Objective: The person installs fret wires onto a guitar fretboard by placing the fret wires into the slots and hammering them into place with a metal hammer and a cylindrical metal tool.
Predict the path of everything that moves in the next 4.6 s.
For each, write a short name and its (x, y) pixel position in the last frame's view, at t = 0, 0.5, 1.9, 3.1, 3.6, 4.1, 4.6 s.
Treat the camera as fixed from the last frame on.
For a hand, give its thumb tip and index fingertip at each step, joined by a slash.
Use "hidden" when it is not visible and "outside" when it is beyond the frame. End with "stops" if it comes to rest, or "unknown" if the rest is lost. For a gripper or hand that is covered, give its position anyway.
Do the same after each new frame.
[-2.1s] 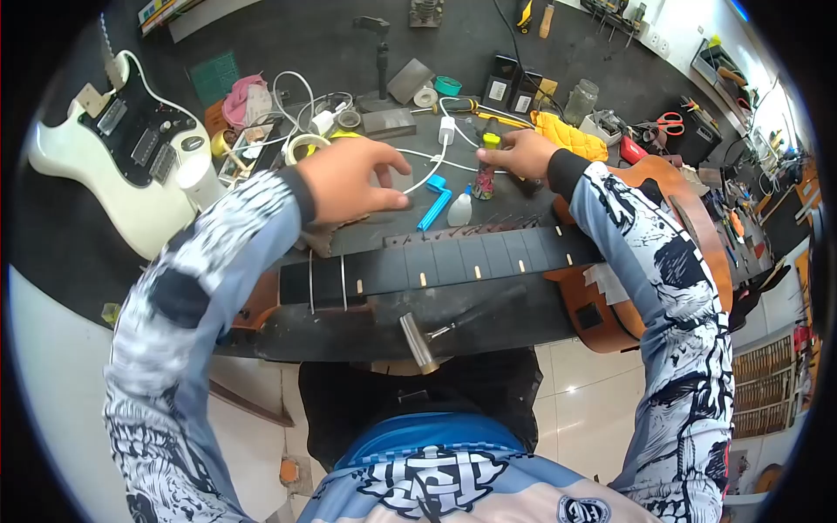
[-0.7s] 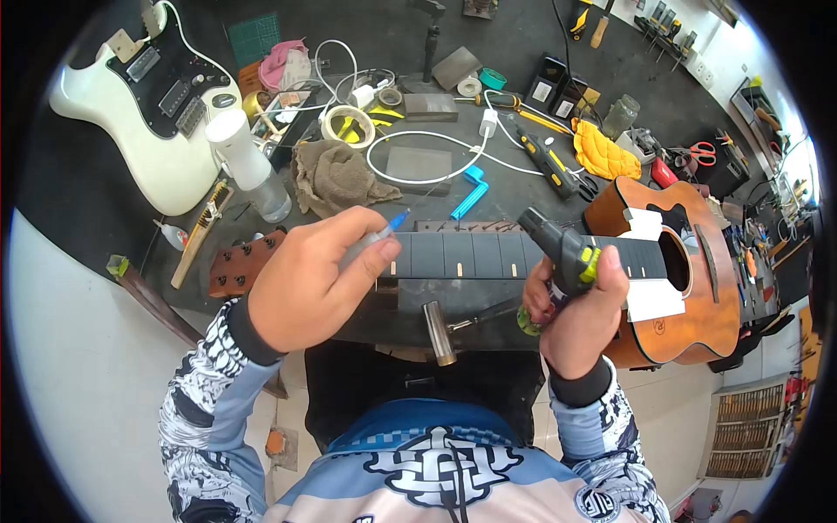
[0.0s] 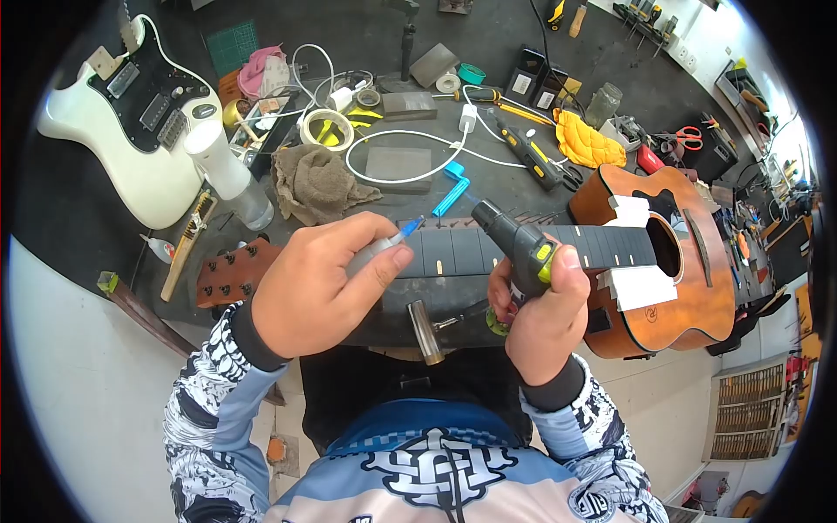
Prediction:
small glue bottle with blue tip: (381, 248) (382, 249) (335, 192) (385, 109) (437, 110) (429, 128) (428, 143)
black and green torch lighter with colorful body: (521, 261) (512, 258) (503, 253) (626, 234) (512, 174) (521, 200) (521, 200)
left hand: (401, 254)/(392, 247) (405, 255)/(393, 250) (354, 218)/(334, 193) (399, 131)/(375, 121) (452, 130)/(442, 117) (435, 149)/(429, 132) (423, 134)/(401, 112)
right hand: (567, 240)/(504, 267) (560, 241)/(500, 258) (545, 246)/(493, 263) (665, 228)/(609, 226) (517, 197)/(539, 180) (544, 175)/(547, 162) (570, 187)/(569, 176)

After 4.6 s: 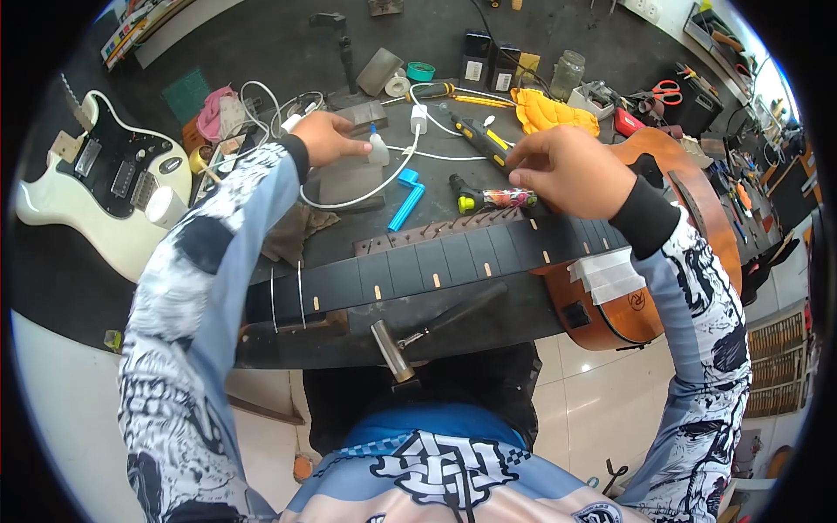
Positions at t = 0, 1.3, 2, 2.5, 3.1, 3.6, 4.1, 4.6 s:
thin silver fret wire: hidden (385, 246) (366, 244) (311, 255) (341, 425) (375, 267) (410, 263) (406, 269)
dark wooden neck support block: (301, 326) (301, 326) (301, 326) (301, 326) (301, 326) (301, 326) (348, 322) (346, 324)
left hand: (367, 148)/(347, 129) (300, 357)/(287, 359) (298, 366)/(283, 367) (299, 381)/(273, 384) (341, 447)/(307, 393) (338, 385)/(278, 341) (343, 336)/(316, 311) (353, 331)/(322, 305)
right hand: (517, 176)/(517, 163) (399, 228)/(383, 228) (374, 246)/(367, 246) (305, 272)/(311, 256) (325, 410)/(335, 403) (383, 288)/(400, 278) (415, 315)/(412, 275) (414, 310)/(402, 265)

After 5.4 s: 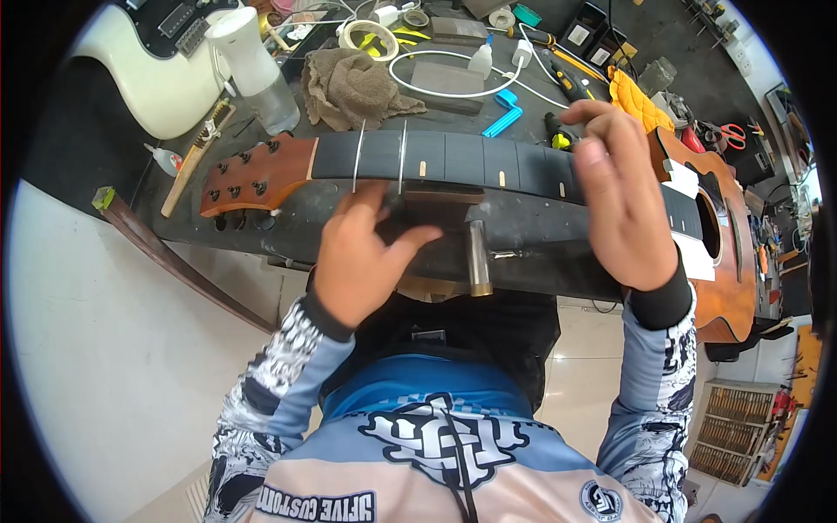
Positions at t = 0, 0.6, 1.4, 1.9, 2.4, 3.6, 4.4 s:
thin silver fret wire: (560, 128) (474, 241) (447, 159) (449, 154) (449, 160) (440, 159) (434, 161)
left hand: (429, 228)/(397, 180) (456, 318)/(476, 197) (435, 215)/(435, 29) (445, 205)/(437, 62) (452, 218)/(421, 64) (434, 244)/(397, 61) (430, 249)/(395, 68)
right hand: (554, 159)/(585, 156) (458, 256)/(454, 249) (488, 256)/(490, 229) (515, 261)/(521, 237) (511, 265)/(519, 235) (508, 272)/(512, 243) (508, 276)/(511, 258)

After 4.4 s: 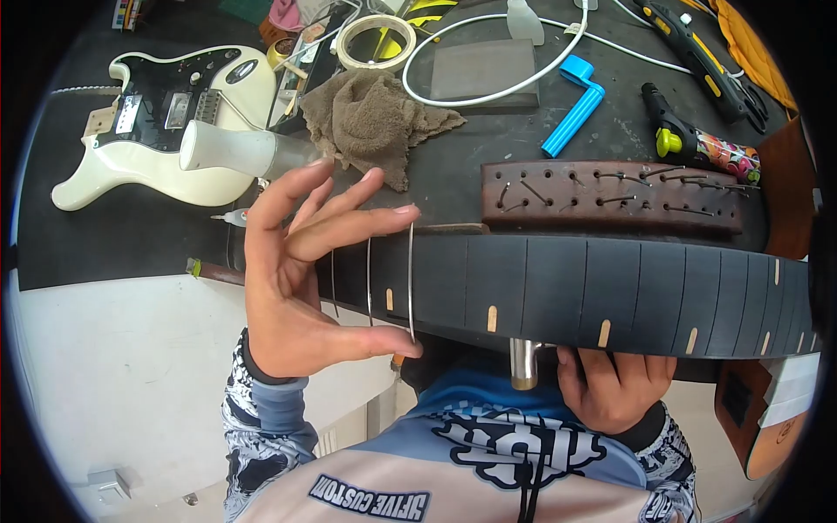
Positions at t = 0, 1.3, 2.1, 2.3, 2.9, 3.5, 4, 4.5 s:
thin silver fret wire: (409, 281) (411, 283) (408, 283) (407, 282) (403, 280) (404, 302) (395, 308) (390, 301)
metal fret hammer with black handle: (523, 362) (523, 362) (523, 362) (523, 362) (523, 362) (505, 372) (452, 499) (269, 458)
left hand: (418, 381)/(318, 159) (421, 363)/(333, 176) (418, 365)/(356, 192) (417, 356)/(370, 207) (409, 353)/(389, 240) (413, 354)/(357, 191) (408, 339)/(345, 202) (405, 331)/(338, 197)
right hand: (573, 352)/(582, 331) (566, 359)/(573, 322) (564, 361)/(572, 328) (573, 353)/(581, 327) (570, 356)/(577, 328) (573, 357)/(568, 341) (565, 486)/(578, 465) (531, 456)/(580, 400)

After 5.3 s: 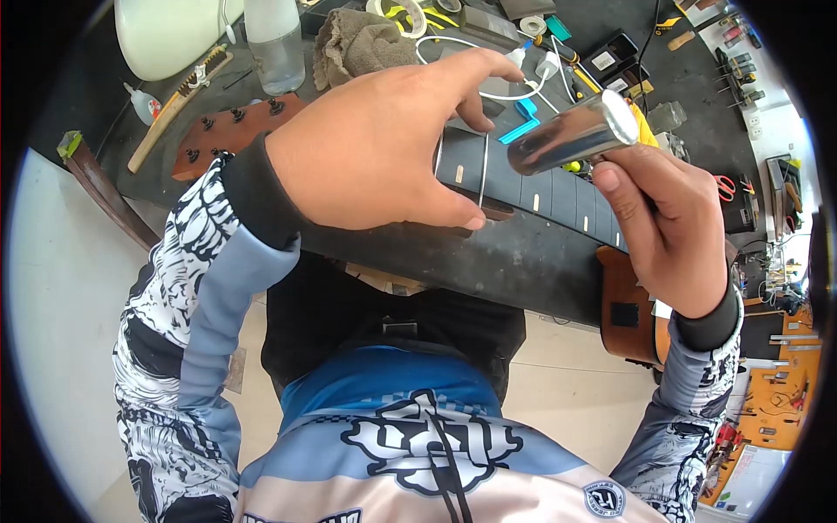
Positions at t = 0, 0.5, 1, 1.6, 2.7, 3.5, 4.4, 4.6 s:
metal fret hammer with black handle: (572, 133) (538, 124) (571, 117) (554, 123) (525, 138) (524, 147) (566, 105) (557, 98)
left hand: (460, 203)/(517, 72) (450, 198)/(510, 57) (468, 198)/(521, 71) (463, 201)/(517, 67) (449, 188)/(522, 58) (456, 193)/(518, 64) (443, 191)/(522, 72) (438, 195)/(510, 52)
right hand: (607, 159)/(603, 146) (567, 165)/(566, 150) (598, 149)/(592, 134) (574, 165)/(571, 152) (559, 172)/(554, 155) (558, 183)/(557, 172) (582, 146)/(573, 123) (582, 125)/(569, 103)

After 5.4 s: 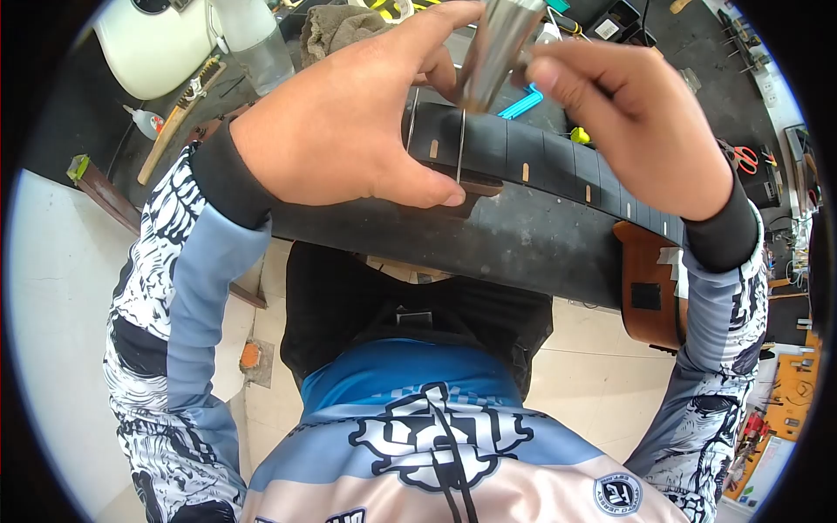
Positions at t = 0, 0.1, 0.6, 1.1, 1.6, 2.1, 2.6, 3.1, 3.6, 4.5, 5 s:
metal fret hammer with black handle: (497, 52) (488, 63) (490, 68) (521, 64) (515, 48) (509, 29) (499, 47) (505, 40) (470, 101) (475, 65) (479, 62)
left hand: (531, 196)/(488, 43) (490, 207)/outside (446, 194)/(474, 16) (462, 201)/(478, 25) (464, 197)/(475, 16) (449, 202)/(471, 30) (456, 196)/(465, 24) (450, 194)/(476, 22) (450, 184)/(457, 4) (444, 189)/(478, 9) (446, 203)/(461, 20)
right hand: (535, 77)/(530, 73) (524, 87)/(522, 80) (526, 91)/(528, 82) (576, 89)/(575, 128) (572, 70)/(574, 107) (559, 17)/(593, 77) (537, 57)/(562, 102) (555, 67)/(580, 109) (546, 140)/(528, 113) (546, 100)/(531, 87) (529, 92)/(555, 135)

